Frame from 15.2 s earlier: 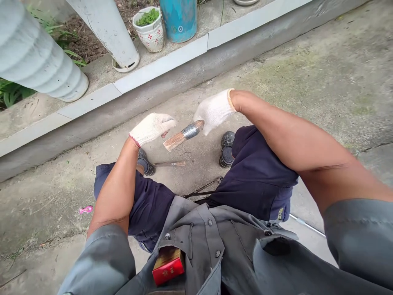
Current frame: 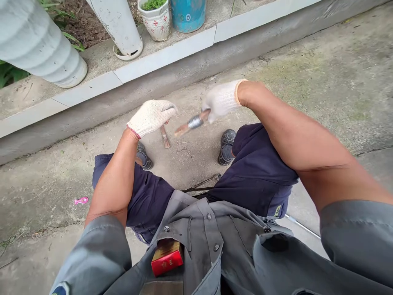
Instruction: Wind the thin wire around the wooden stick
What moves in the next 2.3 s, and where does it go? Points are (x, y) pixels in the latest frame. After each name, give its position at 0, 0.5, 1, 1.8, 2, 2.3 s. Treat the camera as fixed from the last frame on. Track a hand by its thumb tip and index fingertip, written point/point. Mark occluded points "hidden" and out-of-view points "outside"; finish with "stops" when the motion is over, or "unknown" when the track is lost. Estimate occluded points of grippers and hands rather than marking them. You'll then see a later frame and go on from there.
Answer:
wooden stick wound with wire: hidden hidden (182, 109) (183, 113) (174, 82) (185, 118)
small thin wooden stick: (164, 135) (165, 137) (158, 141) (156, 148) stops
left hand: (174, 113)/(175, 120) (176, 113)/(173, 123) (174, 112)/(173, 121) (173, 117)/(168, 127) (172, 113)/(167, 125) (169, 118)/(163, 127)

